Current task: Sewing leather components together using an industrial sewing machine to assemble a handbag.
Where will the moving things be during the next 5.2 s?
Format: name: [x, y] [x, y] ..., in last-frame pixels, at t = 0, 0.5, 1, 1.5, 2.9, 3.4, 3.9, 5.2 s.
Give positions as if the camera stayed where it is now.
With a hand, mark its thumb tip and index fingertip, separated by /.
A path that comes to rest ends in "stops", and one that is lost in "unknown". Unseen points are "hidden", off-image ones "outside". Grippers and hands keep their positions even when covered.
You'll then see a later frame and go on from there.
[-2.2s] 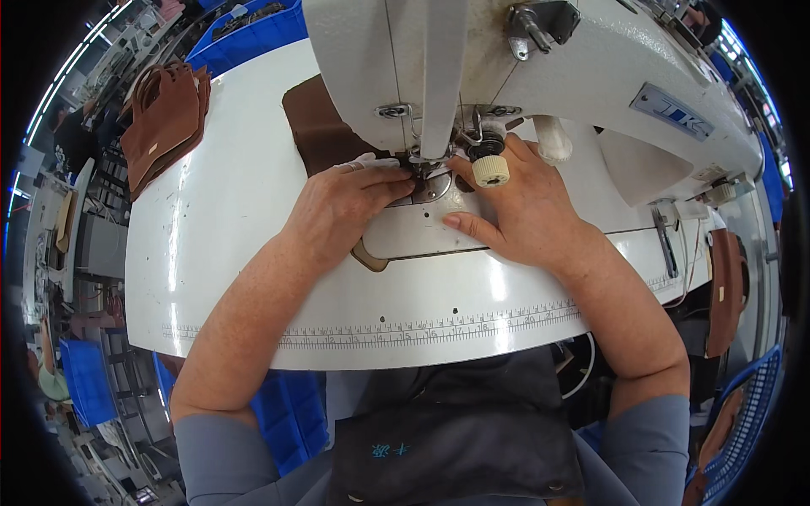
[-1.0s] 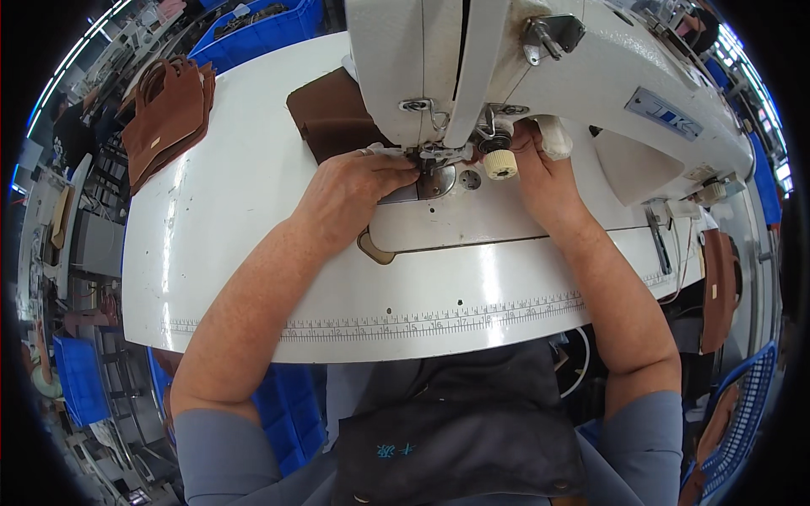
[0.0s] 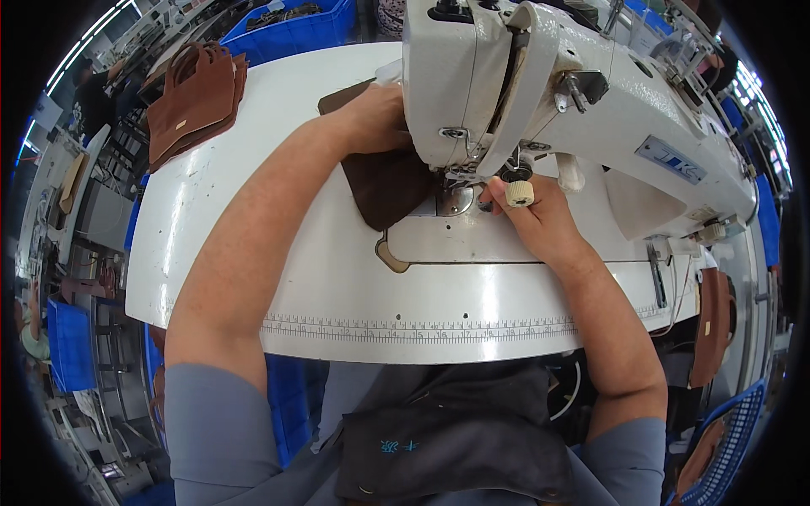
brown leather handbag assembly with dark brown and white lining: [385, 145] [345, 146] [306, 284] [309, 305] [294, 318] [297, 318] [299, 323] [316, 299]
left hand: [411, 134]/[431, 115] [326, 124]/[328, 120] [305, 278]/[277, 273] [353, 280]/[367, 244] [335, 287]/[335, 260] [336, 281]/[336, 269] [348, 280]/[342, 274] [343, 207]/[338, 209]
right hand: [492, 183]/[489, 202] [490, 194]/[486, 205] [410, 282]/[412, 248] [380, 309]/[401, 261] [347, 296]/[367, 281] [358, 289]/[375, 287] [357, 285]/[373, 283] [402, 253]/[411, 248]

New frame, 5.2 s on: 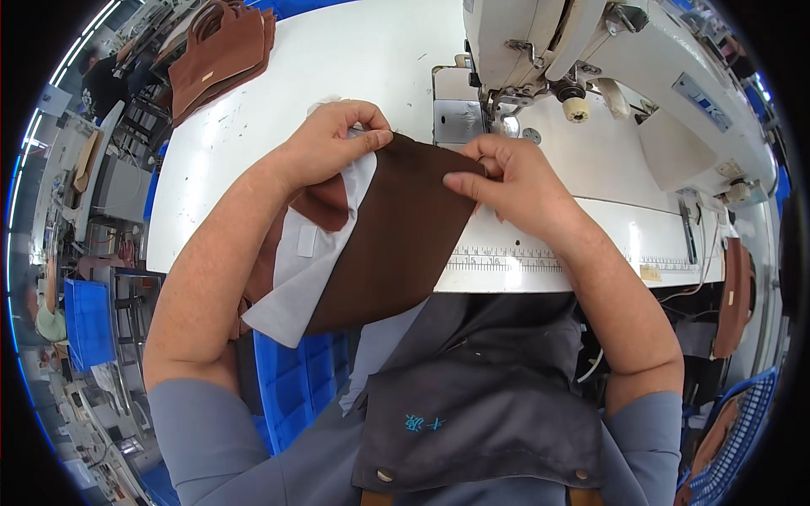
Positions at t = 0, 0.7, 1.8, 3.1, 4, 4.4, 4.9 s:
brown leather handbag assembly with dark brown and white lining: [358, 230] [367, 229] [395, 219] [378, 213] [383, 199] stops
left hand: [388, 136]/[382, 140] [395, 136]/[387, 134] [359, 213]/[359, 156] [412, 263]/[429, 243] [405, 241]/[442, 213] [405, 240]/[437, 210] [401, 234]/[432, 205]
right hand: [450, 181]/[458, 178] [468, 171]/[472, 164] [484, 268]/[483, 218] [480, 260]/[482, 216] [442, 320]/[441, 259] stops

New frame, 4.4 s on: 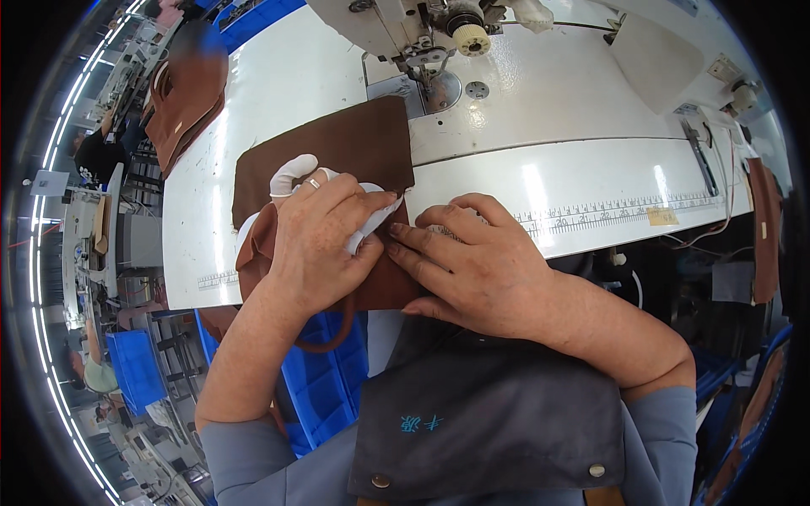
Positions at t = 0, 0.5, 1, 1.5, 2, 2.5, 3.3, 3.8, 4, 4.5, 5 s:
brown leather handbag assembly with dark brown and white lining: [327, 202] [327, 201] [326, 202] [328, 201] [327, 202] [327, 202] [317, 217] [324, 222] [367, 234] [394, 208] [399, 194]
left hand: [367, 235]/[388, 198] [363, 230]/[383, 194] [363, 229]/[382, 197] [377, 206]/[382, 194] [374, 215]/[383, 196] [376, 215]/[384, 196] [384, 256]/[389, 207] [399, 260]/[397, 200] [441, 250]/[418, 176] [480, 223]/[440, 148] [484, 189]/[436, 126]

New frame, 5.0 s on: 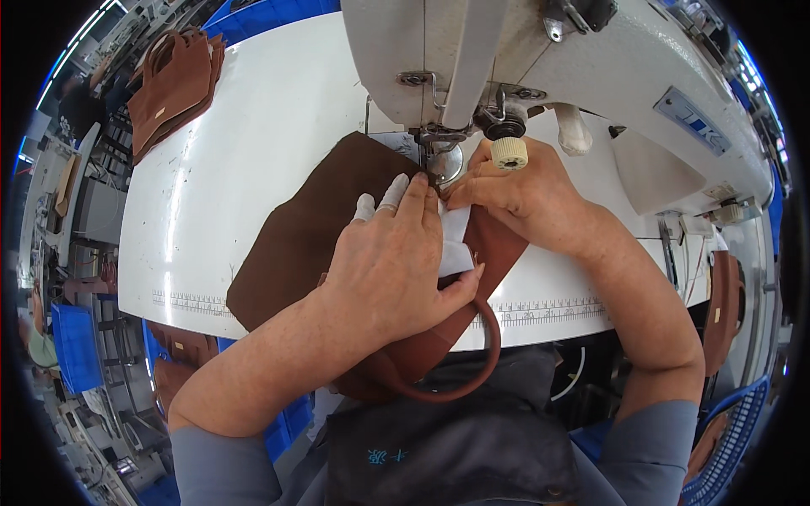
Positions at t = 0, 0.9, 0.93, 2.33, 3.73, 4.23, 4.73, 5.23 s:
brown leather handbag assembly with dark brown and white lining: [377, 257] [394, 255] [395, 254] [394, 255] [378, 246] [370, 240] [365, 225] [342, 184]
left hand: [462, 268]/[429, 195] [482, 232]/[430, 168] [482, 232]/[429, 168] [480, 226]/[428, 163] [463, 236]/[424, 174] [460, 230]/[420, 170] [444, 226]/[415, 163] [376, 232]/[413, 180]
right hand: [477, 204]/[459, 202] [485, 175]/[464, 172] [485, 174]/[464, 171] [518, 115]/[495, 135] [460, 189]/[455, 172] [463, 188]/[451, 166] [462, 194]/[460, 171] [455, 215]/[454, 191]

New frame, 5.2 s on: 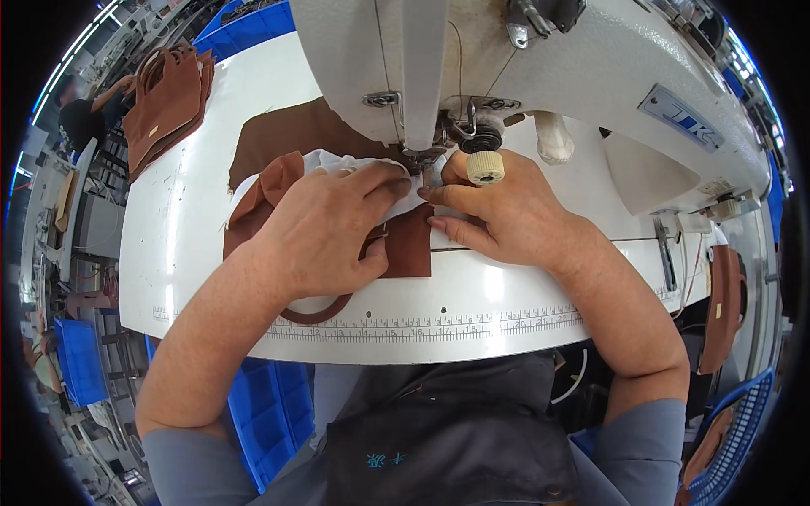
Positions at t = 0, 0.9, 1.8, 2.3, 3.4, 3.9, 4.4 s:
left hand: [365, 246]/[399, 193] [379, 237]/[399, 183] [373, 233]/[399, 181] [374, 228]/[402, 178] [384, 218]/[395, 176] [370, 206]/[390, 185] [388, 216]/[403, 200]
right hand: [443, 226]/[441, 202] [440, 219]/[433, 186] [488, 117]/[467, 141] [447, 207]/[429, 190] [439, 218]/[426, 187] [445, 215]/[425, 196] [431, 216]/[434, 201]

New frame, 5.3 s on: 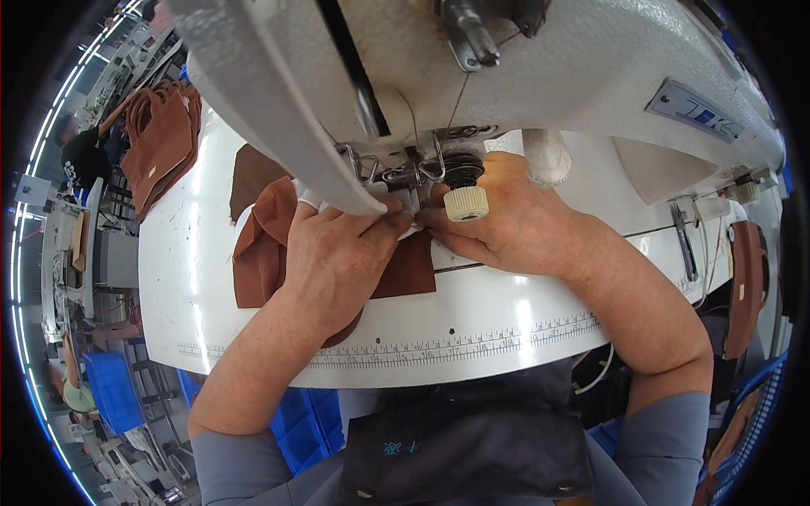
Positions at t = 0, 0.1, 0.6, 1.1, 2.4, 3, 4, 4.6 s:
brown leather handbag assembly with dark brown and white lining: [327, 223] [324, 217] [321, 202] [318, 197] [319, 205] [293, 341] [410, 499] [365, 439]
left hand: [390, 234]/[398, 223] [391, 227]/[399, 219] [384, 206]/[395, 191] [384, 199]/[387, 196] [390, 208]/[402, 199] [319, 274]/[316, 266] [359, 469]/[325, 453] [353, 419]/[288, 419]
right hand: [446, 232]/[432, 219] [449, 232]/[432, 216] [446, 218]/[429, 191] [461, 173]/[465, 176] [475, 143]/[467, 163] [431, 285]/[426, 240] outside/[424, 488] [363, 429]/[353, 416]

